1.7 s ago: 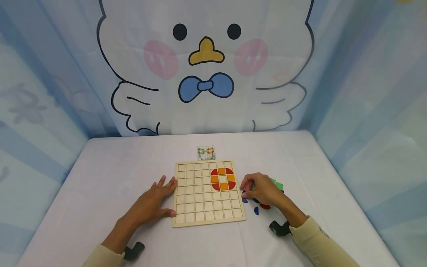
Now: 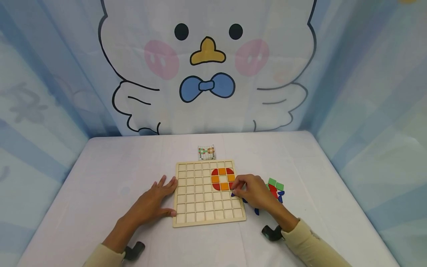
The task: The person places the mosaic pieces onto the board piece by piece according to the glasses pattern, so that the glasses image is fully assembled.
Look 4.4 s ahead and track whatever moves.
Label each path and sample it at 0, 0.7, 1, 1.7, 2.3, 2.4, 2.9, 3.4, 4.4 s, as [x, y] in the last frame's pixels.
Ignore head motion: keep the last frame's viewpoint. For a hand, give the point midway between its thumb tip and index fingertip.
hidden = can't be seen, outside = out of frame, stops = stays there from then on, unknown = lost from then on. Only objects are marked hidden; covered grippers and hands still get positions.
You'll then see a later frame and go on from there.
blue semicircle tile: [245, 201] [245, 201] [245, 201] [244, 199] [246, 196] [246, 195] [242, 194] [237, 197] [234, 201]
right hand: [233, 190] [232, 192] [235, 188] [245, 198] [245, 196] [245, 195] [243, 195] [237, 197] [234, 202]

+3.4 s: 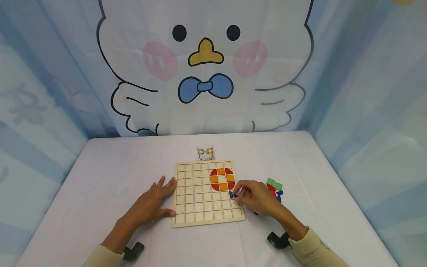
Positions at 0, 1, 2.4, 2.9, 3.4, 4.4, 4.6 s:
blue semicircle tile: [256, 213] [256, 213] [256, 213] [256, 213] [255, 211] [250, 208] [246, 206]
right hand: [236, 197] [233, 202] [235, 199] [252, 199] [255, 209] [250, 209] [244, 207]

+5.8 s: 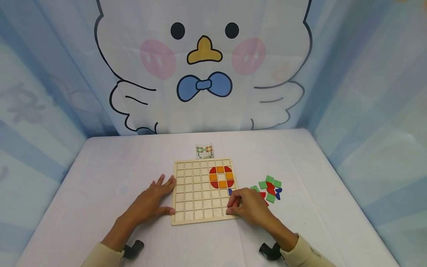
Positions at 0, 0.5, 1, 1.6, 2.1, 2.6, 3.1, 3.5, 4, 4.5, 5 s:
green square tile: [254, 188] [254, 188] [254, 188] [254, 189] [248, 188] [229, 180] [208, 178] stops
right hand: [229, 209] [233, 203] [259, 185] [256, 188] [251, 186] [231, 178] [211, 176] [207, 176] [207, 176] [229, 173] [263, 174]

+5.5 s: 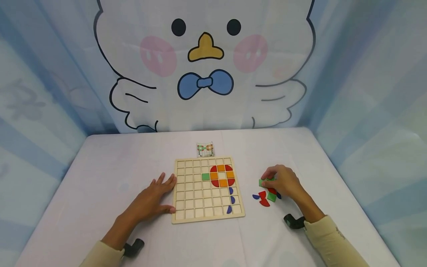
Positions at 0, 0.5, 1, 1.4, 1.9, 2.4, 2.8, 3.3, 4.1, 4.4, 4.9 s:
green square tile: [262, 182] [257, 182] [235, 174] [215, 172] [197, 176] stops
red quarter-circle tile: [269, 184] [269, 184] [269, 184] [269, 184] [269, 184] [269, 184] [269, 184] [269, 184] [268, 183] [263, 181] [251, 174]
right hand: [262, 181] [258, 180] [236, 172] [217, 171] [199, 175] [199, 176] [206, 175] [233, 173] [266, 181] [263, 181] [251, 173]

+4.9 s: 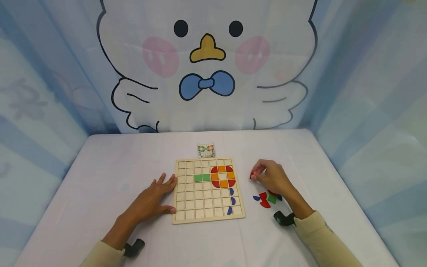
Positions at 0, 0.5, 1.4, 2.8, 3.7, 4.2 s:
red quarter-circle tile: [252, 175] [221, 167] [198, 170] stops
green square tile: [271, 180] [271, 180] [271, 180] hidden [269, 179] [248, 173]
right hand: [252, 174] [222, 165] [198, 168] [251, 170] [269, 178] [251, 171]

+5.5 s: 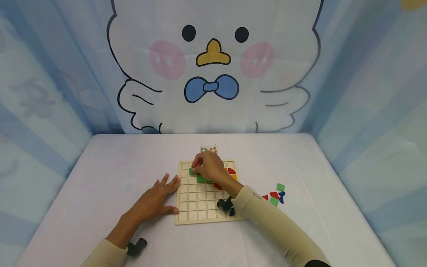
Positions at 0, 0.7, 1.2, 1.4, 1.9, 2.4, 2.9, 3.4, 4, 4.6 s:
red quarter-circle tile: [266, 197] [266, 197] [266, 197] [266, 197] [266, 197] [266, 197] [265, 198] [265, 199] [252, 185] [229, 179]
right hand: [194, 169] [197, 170] [223, 172] [235, 173] [254, 181] [264, 191] [264, 198] [265, 199] [252, 186] [228, 177]

